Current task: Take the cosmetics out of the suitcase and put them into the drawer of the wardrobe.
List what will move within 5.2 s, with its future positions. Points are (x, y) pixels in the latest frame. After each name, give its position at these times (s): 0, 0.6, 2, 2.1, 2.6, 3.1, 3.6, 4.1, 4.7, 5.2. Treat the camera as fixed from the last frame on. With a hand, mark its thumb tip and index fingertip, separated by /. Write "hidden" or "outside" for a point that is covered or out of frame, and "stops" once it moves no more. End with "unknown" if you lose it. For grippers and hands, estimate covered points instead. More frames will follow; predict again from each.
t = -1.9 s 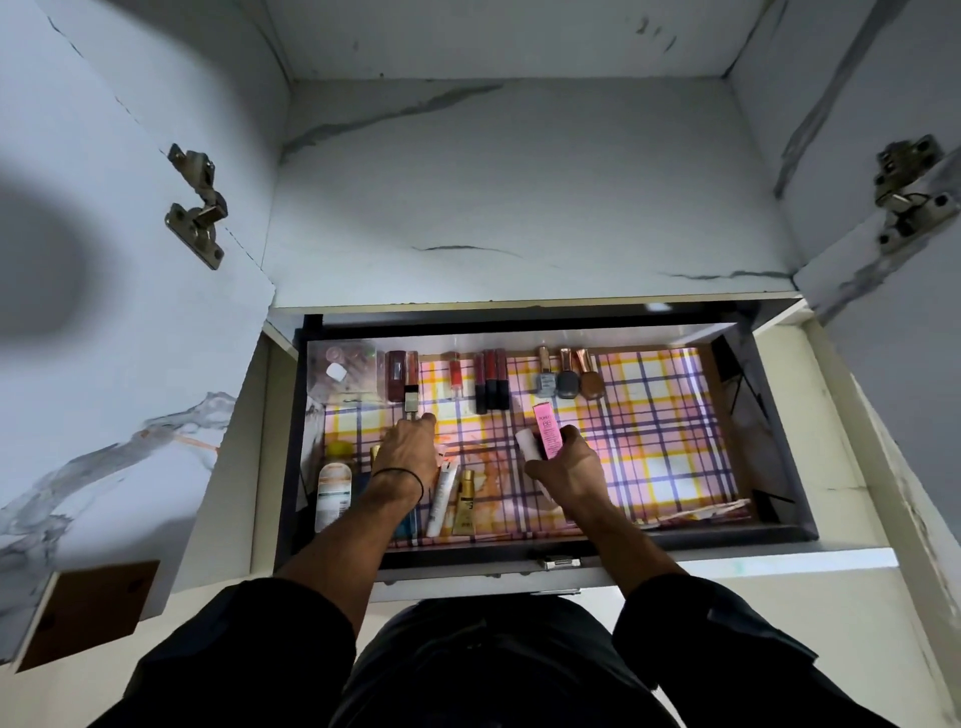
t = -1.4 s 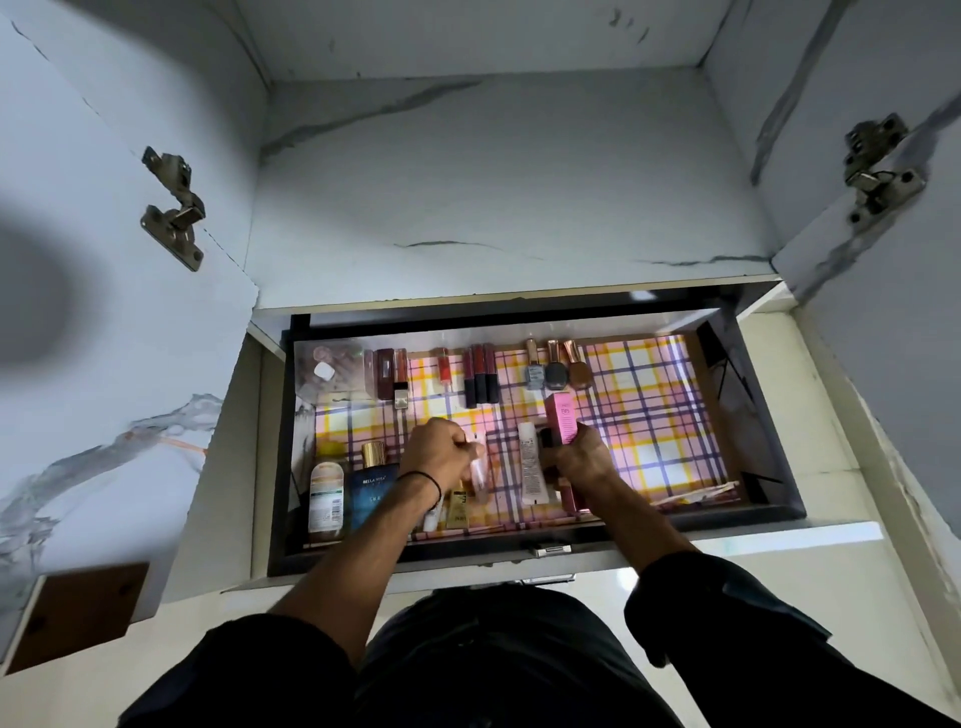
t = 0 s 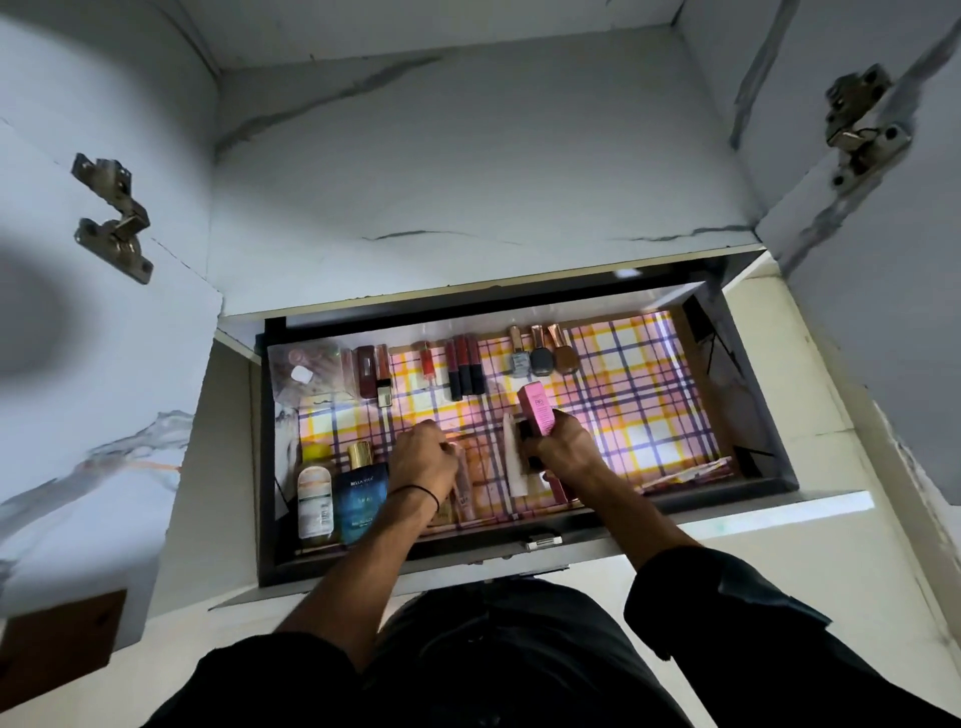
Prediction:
pink carton box: (542, 428) (518, 429) (520, 425) (516, 425) (500, 436) (537, 430) (547, 433) (483, 424) (514, 414) (530, 415)
large white tube: (514, 455) (495, 457) (495, 456) (495, 456) (485, 464) (484, 470) (487, 481) stops
short black lipstick: (527, 440) (511, 444) (513, 438) (509, 439) (521, 448) (532, 457) (533, 449) (457, 424) (399, 366) (395, 360)
left hand: (451, 447)/(448, 448) (437, 462)/(420, 440) (442, 466)/(431, 418) (424, 466)/(407, 430) (429, 474)/(427, 436) (461, 448)/(456, 409) (467, 444)/(465, 416) (437, 419)/(444, 410) (404, 368)/(398, 374) (407, 375)/(404, 353)
right hand: (523, 443)/(521, 437) (500, 460)/(508, 443) (500, 452)/(508, 435) (500, 454)/(508, 436) (490, 467)/(503, 449) (523, 457)/(527, 455) (524, 447)/(527, 446) (460, 439)/(454, 430) (490, 424)/(490, 418) (507, 419)/(504, 422)

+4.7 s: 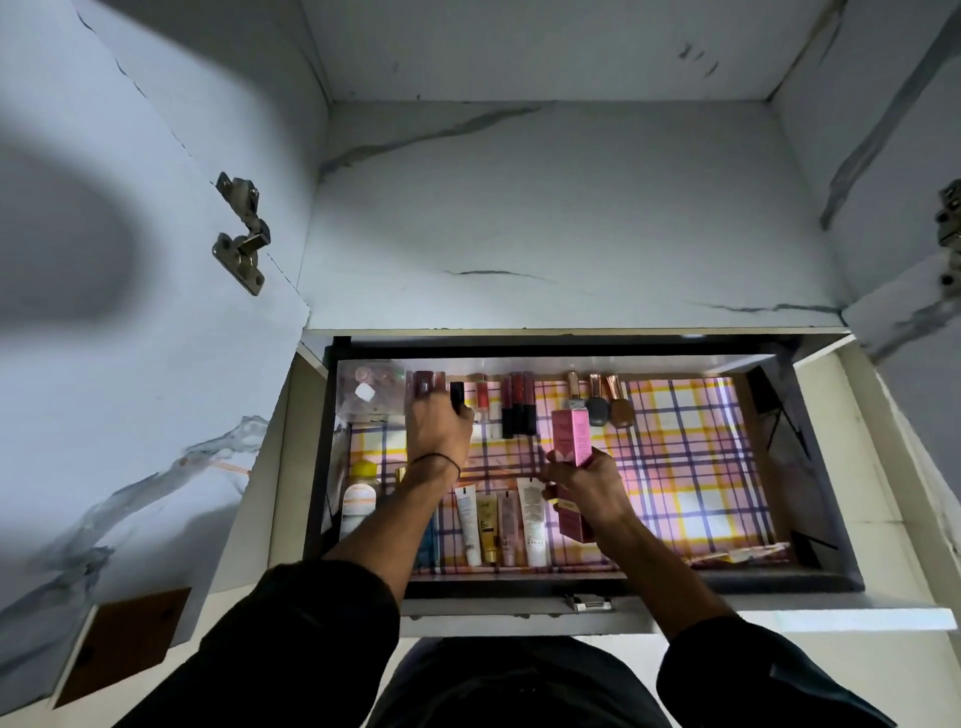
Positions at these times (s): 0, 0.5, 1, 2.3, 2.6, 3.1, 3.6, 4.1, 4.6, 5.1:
pink carton box: (572, 465) (586, 468) (572, 454) (540, 491) (557, 497) (560, 507) (561, 516) (561, 516) hidden hidden
left hand: (464, 401)/(456, 405) (465, 408)/(464, 385) (512, 427)/(509, 413) (453, 487)/(461, 473) (445, 505)/(456, 489) (473, 513)/(475, 491) (479, 519)/(478, 496) outside outside outside
right hand: (544, 471)/(544, 464) (560, 468)/(556, 470) (570, 438)/(562, 452) (513, 498)/(566, 422) (542, 498)/(559, 415) (533, 518)/(560, 438) (557, 479)/(576, 443) outside outside outside

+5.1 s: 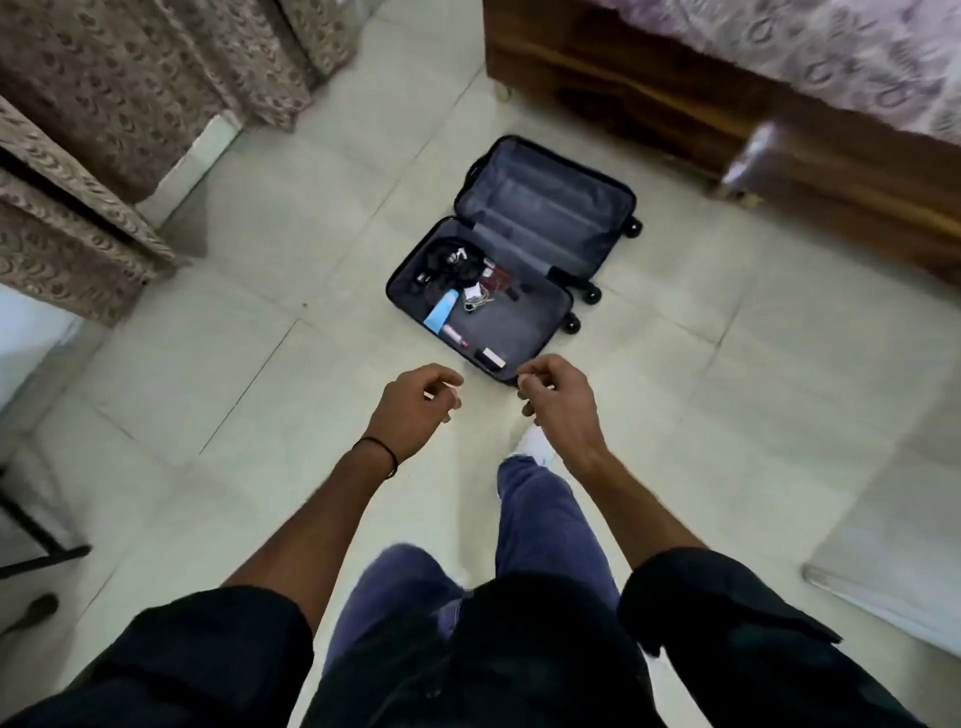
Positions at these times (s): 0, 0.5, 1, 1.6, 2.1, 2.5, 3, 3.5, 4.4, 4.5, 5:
light blue tube: (441, 311) (441, 311) (441, 311) (440, 299) (422, 305) (427, 304) (500, 298) (505, 302) (482, 361) (477, 360) (495, 321)
small clear bottle with pink cap: (455, 335) (455, 335) (455, 335) (455, 335) (445, 333) (464, 340) (507, 337) (515, 340) stops
black rectangular cosmetic case: (485, 362) (485, 362) (480, 360) (474, 344) (474, 339) (473, 336) (514, 340) (520, 345) stops
nude lip gloss with white cap: (494, 357) (494, 357) (485, 354) (482, 351) (479, 349) (477, 347) (508, 351) (515, 355) stops
red-brown liquid lipstick with black cap: (508, 290) (508, 290) (508, 290) (508, 290) (508, 290) (508, 290) (499, 289) hidden hidden hidden (505, 334)
left hand: (442, 397)/(459, 392) (452, 321)/(458, 323) (440, 311)/(431, 297) (442, 309)/(435, 299) (430, 310)/(425, 307) (437, 308)/(430, 306) (495, 305)/(497, 295) (497, 302)/(509, 296) (480, 365)/(485, 357) (478, 364)/(485, 356) (493, 328)/(492, 318)
right hand: (528, 387)/(519, 383) (505, 319)/(501, 322) (480, 362)/(490, 346) (458, 344)/(473, 341) (449, 337)/(449, 329) (457, 327)/(462, 332) (501, 331)/(506, 330) (512, 335)/(516, 334) stops

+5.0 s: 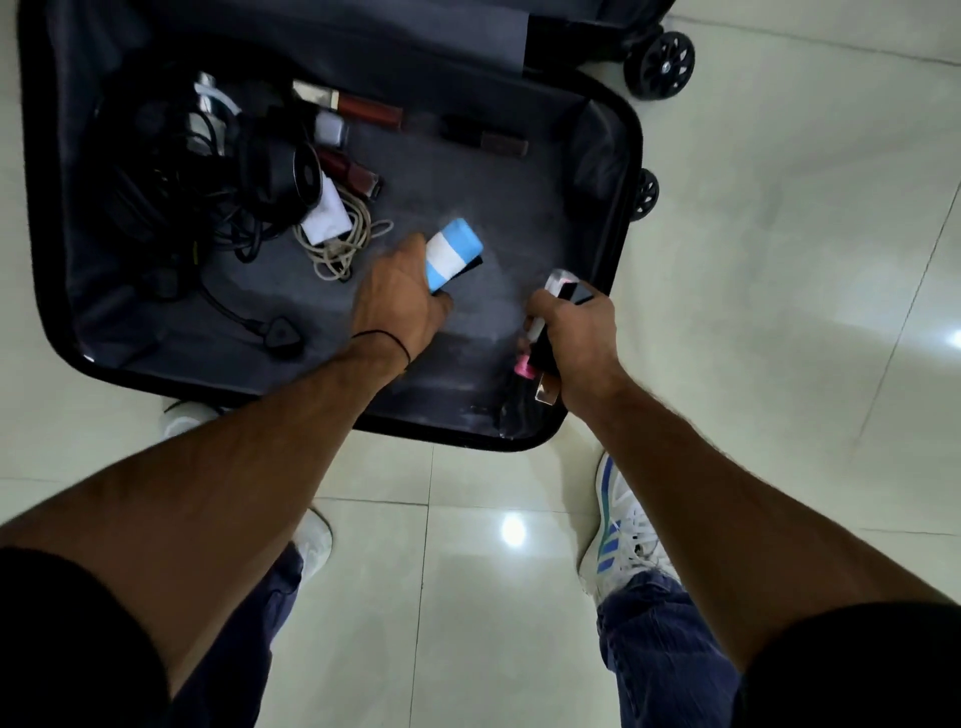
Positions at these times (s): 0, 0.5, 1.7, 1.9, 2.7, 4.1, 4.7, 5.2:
light blue tube: (435, 267) (470, 172) hidden hidden hidden hidden hidden hidden
small clear bottle with pink cap: (541, 323) (510, 327) hidden hidden hidden hidden hidden hidden
black rectangular cosmetic case: (554, 333) (525, 327) hidden hidden hidden hidden hidden hidden
left hand: (439, 290)/(421, 260) (460, 176)/(480, 145) unknown
right hand: (526, 311)/(532, 299) (490, 305)/(504, 291) unknown

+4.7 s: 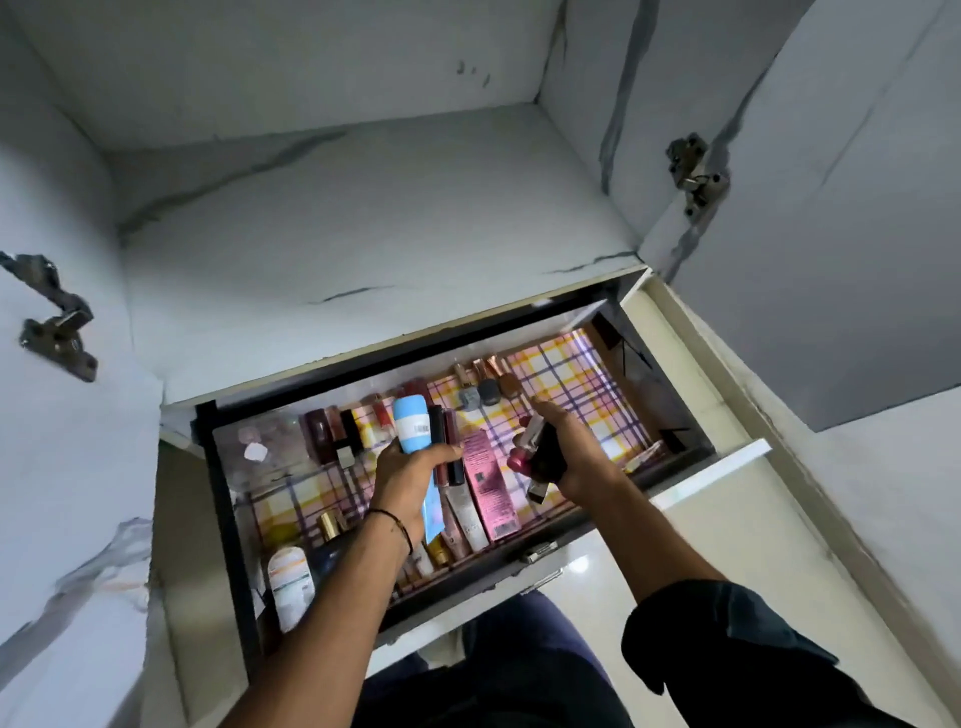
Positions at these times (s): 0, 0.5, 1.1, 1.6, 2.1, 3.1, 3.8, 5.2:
light blue tube: (419, 462) (483, 429) (441, 470) (434, 487) (442, 479) (481, 473) (506, 466) (546, 462)
small clear bottle with pink cap: (527, 444) (550, 402) (530, 442) (528, 481) (515, 493) stops
black rectangular cosmetic case: (550, 452) (583, 407) (550, 415) (527, 452) (525, 422) (544, 448) (574, 429) (575, 384)
nude lip gloss with white cap: (538, 488) (590, 431) hidden hidden hidden (571, 477) hidden (596, 414)
red-brown liquid lipstick with black cap: (438, 443) (505, 405) (461, 444) (454, 462) (463, 455) (508, 449) (546, 441) (551, 389)
plum liquid lipstick with black cap: (452, 447) (524, 399) (479, 436) (474, 455) (483, 450) (544, 457) (582, 434) (585, 388)
left hand: (465, 450)/(442, 453) (528, 411)/(502, 410) (477, 447)/(458, 442) (473, 468)/(462, 460) (490, 453)/(460, 457) (518, 458)/(502, 457) (538, 444)/(526, 445) (534, 402)/(520, 393)
right hand: (531, 403)/(522, 425) (556, 381)/(552, 392) (533, 422)/(541, 429) (511, 465)/(508, 448) (502, 428)/(504, 426) (505, 434)/(502, 444) (533, 421)/(532, 428) (547, 364)/(549, 379)

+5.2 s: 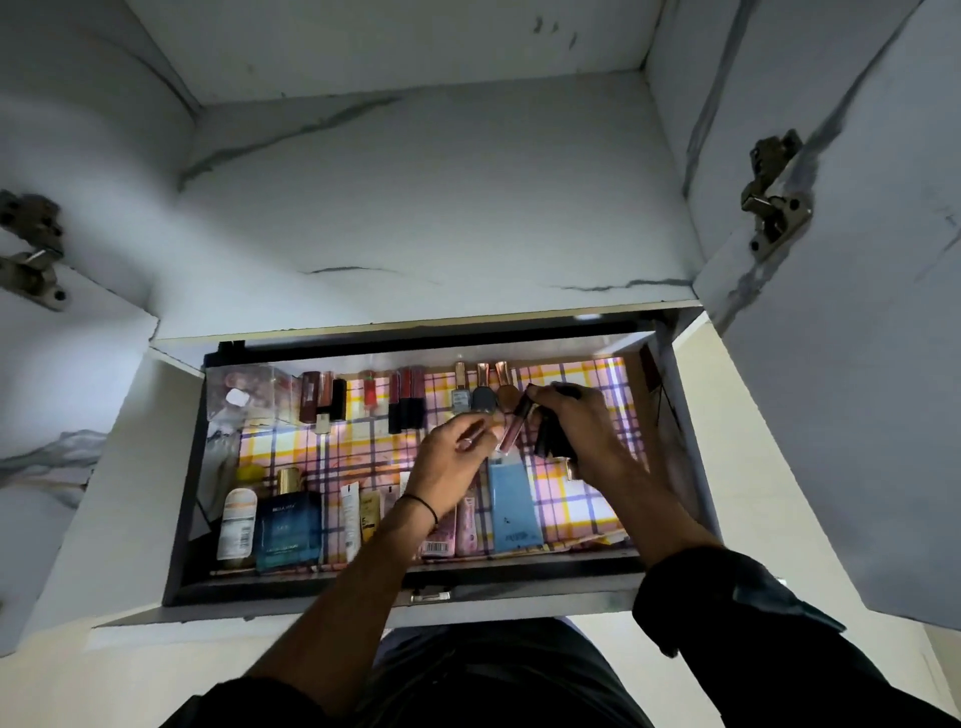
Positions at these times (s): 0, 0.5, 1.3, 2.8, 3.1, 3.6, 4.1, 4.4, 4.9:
black rectangular cosmetic case: (560, 425) (485, 439) (500, 436) (514, 420) (542, 433) (554, 439) (550, 448) (499, 468) (370, 394)
nude lip gloss with white cap: (572, 467) hidden hidden hidden (536, 470) (521, 420) (490, 408) (435, 418) (314, 462)
red-brown liquid lipstick with black cap: (517, 423) (409, 419) (424, 387) (445, 395) (433, 382) (434, 380) (434, 380) (434, 380) hidden
plum liquid lipstick with black cap: (542, 437) (465, 460) (468, 447) hidden (415, 376) (415, 376) (415, 376) (415, 376) hidden
left hand: (497, 432)/(493, 416) (392, 418)/(390, 412) (432, 380)/(424, 353) (446, 407)/(446, 406) (439, 398)/(427, 405) (492, 409)/(497, 415) (465, 409)/(469, 402) (424, 406)/(416, 399) (297, 436)/(305, 426)
right hand: (534, 393)/(531, 410) (444, 429)/(444, 430) (464, 418)/(468, 416) (484, 378)/(481, 383) (511, 392)/(509, 405) (538, 409)/(518, 395) (516, 405)/(512, 404) (447, 433)/(455, 434) (351, 407)/(354, 390)

